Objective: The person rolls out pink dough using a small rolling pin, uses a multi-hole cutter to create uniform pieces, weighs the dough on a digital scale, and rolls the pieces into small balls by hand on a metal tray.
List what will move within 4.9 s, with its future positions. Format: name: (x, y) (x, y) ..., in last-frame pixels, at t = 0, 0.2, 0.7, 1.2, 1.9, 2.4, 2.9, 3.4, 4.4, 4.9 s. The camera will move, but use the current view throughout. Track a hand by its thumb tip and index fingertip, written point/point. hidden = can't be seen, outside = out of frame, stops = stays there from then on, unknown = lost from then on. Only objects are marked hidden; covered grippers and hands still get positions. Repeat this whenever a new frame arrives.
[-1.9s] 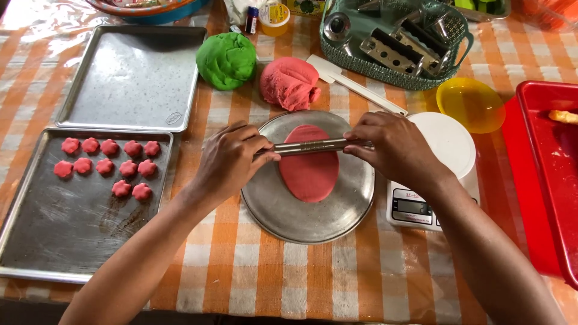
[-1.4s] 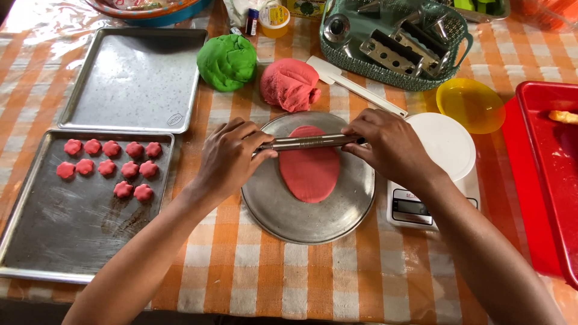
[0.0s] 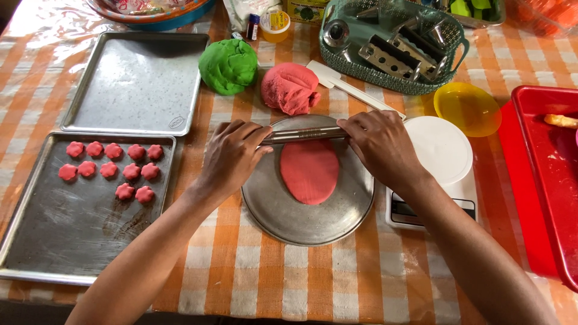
small metal rolling pin: (306, 135) (305, 134) (307, 127) (315, 90) (529, 103) (552, 183) hidden hidden hidden hidden
four-flower metal cutter with black handle: (419, 50) (419, 50) (419, 50) (419, 50) (419, 50) (419, 50) (419, 50) (419, 50) (342, 148) (333, 124)
left hand: (269, 147)/(270, 130) (265, 143)/(270, 127) (267, 131)/(270, 116) (261, 134)/(265, 118) (357, 131)/(354, 132) (405, 159)/(403, 159) (413, 165)/(408, 165) (369, 125)/(366, 126) (349, 126)/(345, 123) (327, 107)/(333, 94)
right hand: (351, 137)/(344, 127) (350, 135)/(342, 124) (350, 131)/(347, 117) (354, 125)/(359, 111) (549, 167)/(564, 185) (575, 213)/(567, 220) (569, 234)/(564, 208) (431, 57)/(446, 37) (368, 130)/(356, 118) (469, 73)/(461, 92)

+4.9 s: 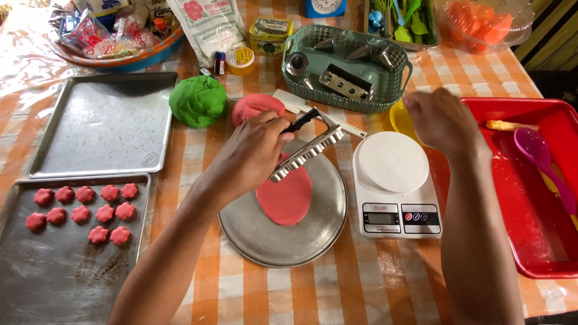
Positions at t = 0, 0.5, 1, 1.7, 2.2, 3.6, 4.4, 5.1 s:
four-flower metal cutter with black handle: (302, 147) (297, 150) (284, 128) (285, 124) (284, 120) (297, 119) (286, 112) (292, 114)
left hand: (289, 135)/(294, 123) (286, 134)/(284, 135) (264, 116)/(259, 131) (261, 111)/(255, 131) (259, 109)/(258, 121) (276, 105)/(281, 121) (275, 123)/(284, 128) (283, 122)/(281, 136)
right hand: (410, 95)/(408, 110) (431, 132)/(400, 116) (336, 150)/(315, 128) (303, 160)/(281, 134) (298, 175)/(264, 155) (338, 138)/(337, 93) (425, 116)/(418, 119) (313, 150)/(311, 97)

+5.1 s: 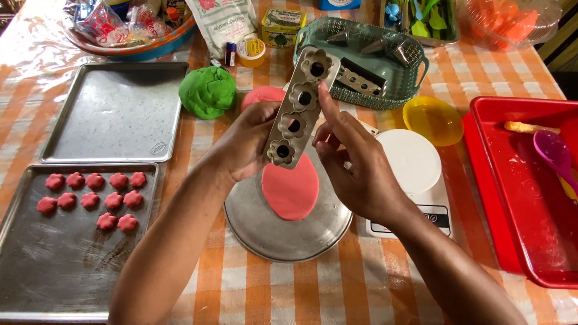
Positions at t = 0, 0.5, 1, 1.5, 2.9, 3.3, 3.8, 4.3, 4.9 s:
four-flower metal cutter with black handle: (302, 108) (294, 101) (287, 92) (271, 77) (302, 171) (293, 177) (286, 177) stops
left hand: (292, 116)/(290, 131) (288, 112)/(289, 121) (279, 103)/(283, 109) (272, 91)/(278, 96) (288, 166)/(299, 161) (283, 148)/(295, 143) (276, 146)/(291, 144) (276, 143)/(289, 143) (294, 159)/(292, 146)
right hand: (322, 146)/(323, 91) (306, 164)/(303, 109) (296, 182)/(289, 134) (283, 204)/(288, 133) (304, 181)/(294, 142) (291, 176)/(297, 170) (286, 175)/(294, 173) (281, 175)/(290, 174) (282, 179)/(294, 171)

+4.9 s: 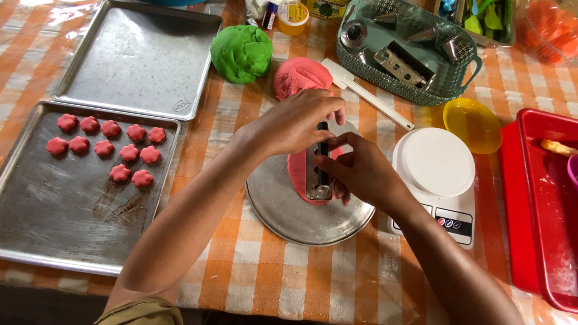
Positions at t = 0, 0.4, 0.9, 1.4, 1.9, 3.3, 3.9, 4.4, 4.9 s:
left hand: (332, 140)/(334, 126) (325, 135)/(329, 116) (277, 130)/(280, 123) (282, 131)/(277, 140) (279, 118)/(276, 133) (288, 122)/(285, 130) (286, 119)/(280, 132) stops
right hand: (317, 159)/(327, 153) (312, 157)/(327, 126) (317, 147)/(326, 123) (328, 148)/(330, 126) (329, 151)/(332, 126) (332, 151)/(335, 125) (330, 152)/(333, 126) stops

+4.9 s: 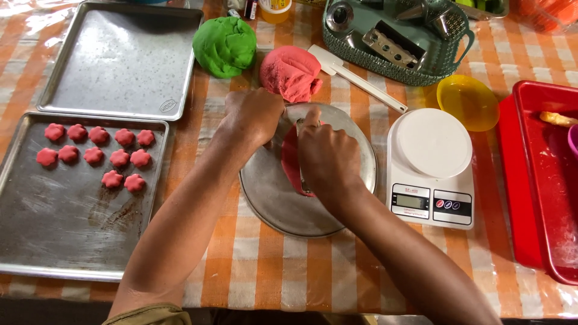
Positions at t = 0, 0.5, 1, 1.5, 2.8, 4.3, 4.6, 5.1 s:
flattened pink dough piece: (298, 162) (298, 162) (298, 162) (298, 162) (330, 159) (335, 156) (332, 152) (330, 150)
left hand: (270, 113)/(271, 124) (269, 115)/(270, 131) (270, 117)/(269, 128) (322, 159)/(303, 125) (321, 170)/(307, 122) (320, 161)/(305, 98) (294, 120)/(304, 114) (290, 123)/(296, 116)
right hand: (317, 142)/(320, 113) (319, 145)/(319, 117) (307, 134)/(321, 120) (329, 142)/(331, 122) (328, 150)/(326, 121) (322, 114)/(325, 107) (323, 111)/(319, 104) (306, 124)/(313, 109)

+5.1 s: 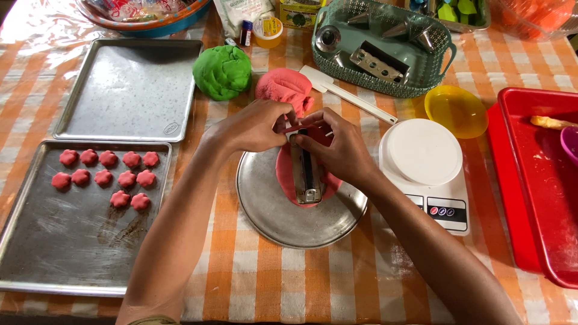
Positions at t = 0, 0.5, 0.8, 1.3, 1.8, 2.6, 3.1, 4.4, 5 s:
flattened pink dough piece: (312, 162) (311, 170) (304, 171) (301, 173) (299, 177) (296, 188) (330, 165) (355, 104) (330, 117)
left hand: (282, 139)/(287, 131) (288, 154)/(290, 131) (286, 161)/(284, 132) (281, 167)/(285, 130) (283, 185)/(281, 163) (292, 203)/(290, 203) (337, 167)/(309, 166) (338, 147)/(349, 86) (334, 116)/(332, 107)
right hand: (296, 139)/(302, 124) (304, 152)/(299, 142) (300, 166)/(294, 144) (299, 163)/(295, 152) (299, 163)/(296, 153) (304, 163)/(298, 151) (344, 155)/(340, 161) (352, 105)/(348, 112) (349, 107)/(339, 84)

